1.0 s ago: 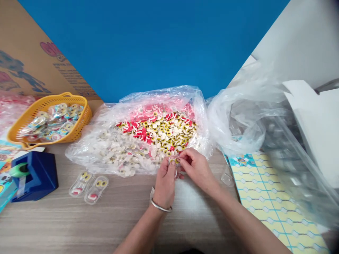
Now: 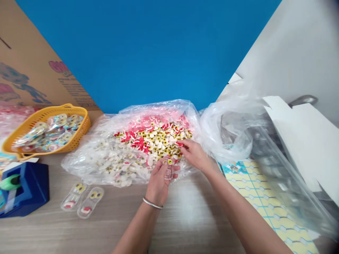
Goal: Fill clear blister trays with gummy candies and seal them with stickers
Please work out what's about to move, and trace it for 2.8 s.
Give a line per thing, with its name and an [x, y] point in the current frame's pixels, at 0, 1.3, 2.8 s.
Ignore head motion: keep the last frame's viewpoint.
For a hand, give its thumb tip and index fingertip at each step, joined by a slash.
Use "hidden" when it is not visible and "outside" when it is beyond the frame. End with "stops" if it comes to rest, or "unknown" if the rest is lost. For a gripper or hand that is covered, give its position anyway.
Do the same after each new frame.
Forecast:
clear blister tray: [168, 170] [165, 168] [163, 199]
left hand: [169, 161]/[169, 158] [169, 170]/[167, 157] [161, 191]/[165, 181]
right hand: [182, 148]/[175, 144] [182, 159]/[178, 154] [147, 136]/[146, 127]

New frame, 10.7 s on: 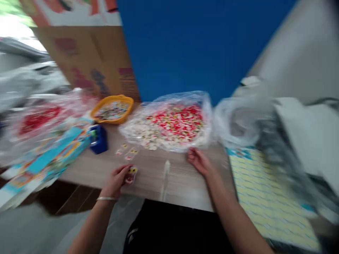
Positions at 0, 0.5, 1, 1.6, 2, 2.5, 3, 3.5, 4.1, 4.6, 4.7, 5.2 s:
clear blister tray: [131, 175] [200, 180] [210, 174] [207, 170] [208, 165] [208, 167] [208, 169] [208, 164] [199, 166] [190, 169] [189, 169] [172, 167]
clear blister lid: hidden hidden hidden hidden hidden hidden [241, 137] [219, 157] [199, 166] [190, 169] [189, 168] [172, 166]
left hand: [134, 166]/[135, 165] [198, 174]/[198, 172] [207, 167]/[207, 167] [203, 164]/[203, 164] [203, 158]/[205, 158] [202, 161]/[205, 160] [203, 162]/[204, 161] [197, 155]/[205, 157] [202, 166]/[198, 158] [192, 167]/[188, 164] [190, 166]/[187, 164] [171, 176]/[169, 160]
right hand: [196, 152]/[191, 151] [248, 180]/[242, 179] [233, 157]/[231, 153] [239, 129]/[241, 128] [235, 140]/[237, 137] [245, 141]/[242, 139] [238, 138]/[243, 139] [222, 166]/[224, 165] [204, 176]/[204, 173] [193, 169]/[192, 167] [192, 169]/[191, 167] [172, 168]/[172, 168]

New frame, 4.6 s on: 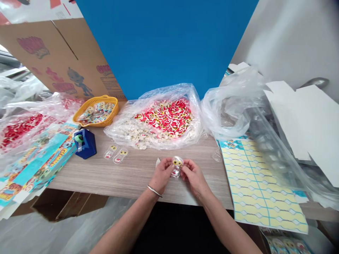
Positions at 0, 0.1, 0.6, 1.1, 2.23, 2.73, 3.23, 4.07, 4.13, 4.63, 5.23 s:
clear blister tray: [176, 167] [175, 167] [158, 166] [94, 171] [91, 166] stops
clear blister tray: [217, 155] [217, 155] [217, 155] [217, 155] [217, 155] [217, 155] [203, 159] [178, 165] [177, 166] [170, 151] [169, 148]
clear blister lid: [177, 167] [176, 166] [159, 166] hidden hidden hidden hidden hidden hidden hidden hidden
left hand: [178, 165]/[176, 162] [176, 164]/[174, 162] [159, 176]/[156, 160] [97, 175]/[95, 164] [95, 167]/[92, 164] [84, 167]/[78, 164] [162, 182]/[164, 172] [178, 160]/[183, 159] [176, 157]/[180, 157] [166, 142]/[167, 141] [167, 141]/[169, 140]
right hand: [180, 166]/[180, 165] [179, 166]/[178, 165] [159, 168]/[160, 167] [129, 178]/[130, 176] [132, 177]/[131, 177] [131, 177]/[131, 172] [223, 162]/[218, 159] [181, 174]/[176, 173] [181, 165]/[177, 165] [178, 130]/[176, 131] [172, 156]/[168, 154]

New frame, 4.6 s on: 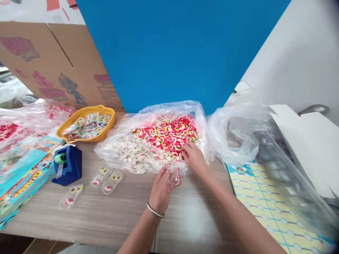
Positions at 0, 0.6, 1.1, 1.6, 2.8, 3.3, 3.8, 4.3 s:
clear blister tray: [174, 177] [173, 174] [174, 177] [173, 174] [174, 174] [174, 174] [185, 186] [208, 199]
left hand: [171, 170]/[171, 166] [174, 170]/[175, 166] [176, 173]/[178, 172] [175, 173]/[174, 167] [178, 174]/[176, 164] [176, 170]/[175, 164] [191, 181]/[188, 177] [219, 198]/[214, 191]
right hand: [183, 151]/[181, 153] [178, 189]/[173, 186] [179, 188]/[173, 187] [181, 185]/[174, 181] [180, 174]/[175, 170] [183, 155]/[182, 156] [193, 192]/[188, 188] [238, 208]/[237, 211]

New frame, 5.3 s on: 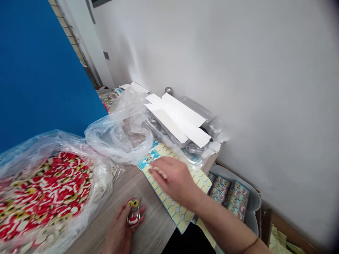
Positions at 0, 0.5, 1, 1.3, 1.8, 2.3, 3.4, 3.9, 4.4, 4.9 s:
clear blister tray: [133, 212] [129, 222] [102, 232] [78, 247] outside outside hidden hidden hidden hidden
clear blister lid: hidden hidden [137, 142] [117, 181] outside outside outside outside hidden hidden
left hand: [134, 206]/[133, 200] [136, 208]/[136, 204] [119, 213]/[122, 209] [95, 221]/[108, 209] [99, 250]/[103, 234] outside outside outside outside outside
right hand: [152, 167]/[151, 168] [139, 155]/[136, 156] [139, 142]/[139, 142] [125, 188]/[121, 180] outside outside outside outside outside outside

